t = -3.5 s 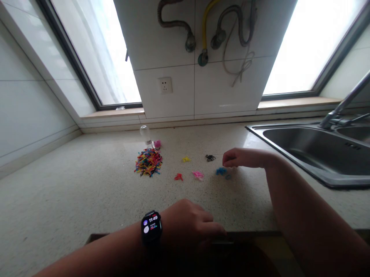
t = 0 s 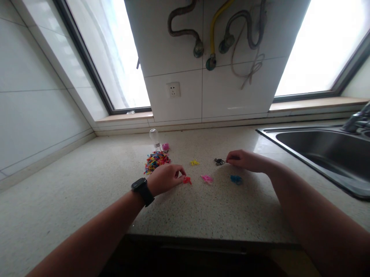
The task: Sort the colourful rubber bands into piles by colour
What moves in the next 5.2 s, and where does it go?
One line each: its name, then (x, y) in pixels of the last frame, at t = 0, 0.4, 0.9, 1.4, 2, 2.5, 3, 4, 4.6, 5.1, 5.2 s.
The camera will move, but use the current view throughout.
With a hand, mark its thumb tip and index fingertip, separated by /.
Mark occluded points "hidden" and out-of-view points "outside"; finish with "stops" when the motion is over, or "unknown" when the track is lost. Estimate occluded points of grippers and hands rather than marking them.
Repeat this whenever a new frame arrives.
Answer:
left hand: (185, 178)/(184, 178) (211, 220)/(210, 218) (223, 250)/(211, 244) (223, 252)/(210, 243) (223, 256)/(212, 243) (222, 256)/(212, 242) (222, 255)/(210, 242) (222, 252)/(210, 243) (167, 159)/(168, 159) (165, 164)/(164, 164) (164, 163)/(163, 163)
right hand: (227, 163)/(228, 165) (227, 163)/(228, 165) (226, 163)/(227, 165) (192, 165)/(192, 166) (169, 167)/(171, 165) (170, 166)/(171, 165) (176, 165)/(175, 165) (225, 153)/(226, 155) (227, 155)/(228, 157) stops

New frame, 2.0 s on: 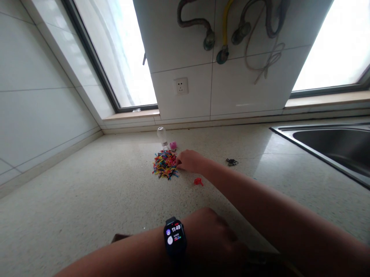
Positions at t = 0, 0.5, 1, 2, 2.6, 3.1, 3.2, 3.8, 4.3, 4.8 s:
pink rubber band: hidden hidden hidden hidden hidden hidden hidden (193, 166) (220, 183) hidden
left hand: (245, 269)/(231, 253) (244, 269)/(230, 252) (244, 268)/(228, 252) (243, 265)/(228, 253) (177, 159)/(178, 159) (174, 164)/(172, 163) (173, 163)/(171, 163) (194, 167)/(192, 167) (221, 189)/(214, 189) (253, 254)/(250, 229)
right hand: (179, 167)/(180, 165) (179, 166)/(180, 165) (186, 165)/(185, 165) (240, 153)/(240, 155) (241, 155)/(241, 157) (240, 157)/(241, 159) stops

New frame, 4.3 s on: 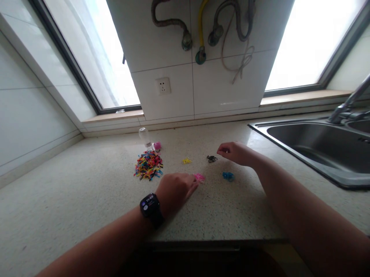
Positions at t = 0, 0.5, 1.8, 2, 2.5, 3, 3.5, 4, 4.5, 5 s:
yellow rubber band: hidden hidden hidden (152, 162) (187, 157) (189, 163) (189, 164) (189, 162) hidden hidden
left hand: (197, 185)/(193, 185) (219, 242)/(220, 219) (215, 242)/(217, 229) (215, 242)/(217, 229) (215, 244)/(222, 229) (213, 240)/(221, 231) (214, 240)/(222, 230) (213, 240)/(221, 232) (175, 171)/(176, 172) (157, 167)/(156, 168)
right hand: (219, 153)/(218, 155) (218, 154)/(218, 156) (155, 166)/(156, 166) (153, 164)/(153, 164) (186, 156)/(185, 157) (206, 148)/(205, 149) (196, 165)/(193, 167) (202, 161)/(195, 162) (213, 153)/(208, 154) (214, 153)/(210, 155)

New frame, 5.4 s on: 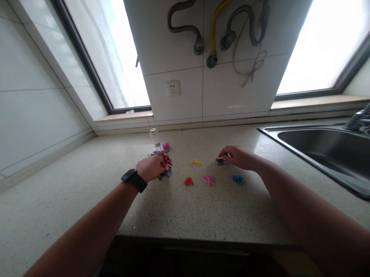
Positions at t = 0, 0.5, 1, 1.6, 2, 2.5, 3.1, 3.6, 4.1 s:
yellow rubber band: hidden hidden (174, 164) (194, 164) (194, 165) (195, 165) hidden hidden hidden
left hand: (166, 168)/(164, 170) (167, 162)/(162, 167) (176, 162)/(173, 164) (193, 163)/(192, 163) (188, 169)/(191, 167) (187, 164)/(190, 167) (189, 172)/(194, 174) (226, 255)/(235, 257) (227, 264)/(233, 260)
right hand: (223, 157)/(220, 158) (223, 158)/(219, 159) (221, 160)/(217, 161) (223, 152)/(218, 152) (220, 155)/(215, 155) (203, 173)/(199, 173) (215, 163)/(207, 163) stops

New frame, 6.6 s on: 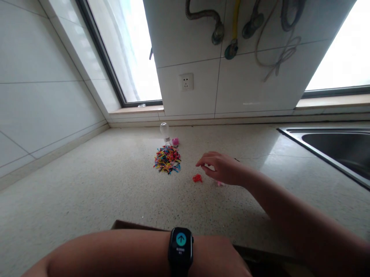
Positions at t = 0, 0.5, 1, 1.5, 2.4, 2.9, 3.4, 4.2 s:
blue rubber band: (178, 167) (178, 167) (201, 156) (251, 178) hidden hidden hidden hidden
right hand: (205, 168)/(197, 168) (179, 169)/(182, 167) (204, 155)/(204, 157) (254, 178)/(251, 177) (252, 158)/(248, 160) (250, 159)/(247, 160) stops

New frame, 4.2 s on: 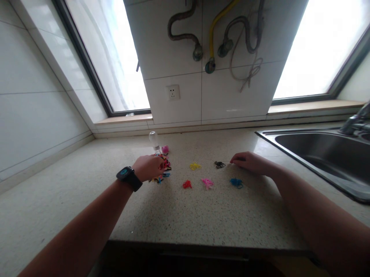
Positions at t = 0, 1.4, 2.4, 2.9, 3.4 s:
pink rubber band: (162, 165) (206, 186) hidden hidden hidden
left hand: (165, 169)/(160, 170) (204, 200)/(205, 197) (238, 256)/(224, 232) (233, 246)/(222, 234) (229, 242)/(222, 233)
right hand: (233, 163)/(231, 164) (233, 164)/(231, 165) (193, 170)/(186, 169) unknown

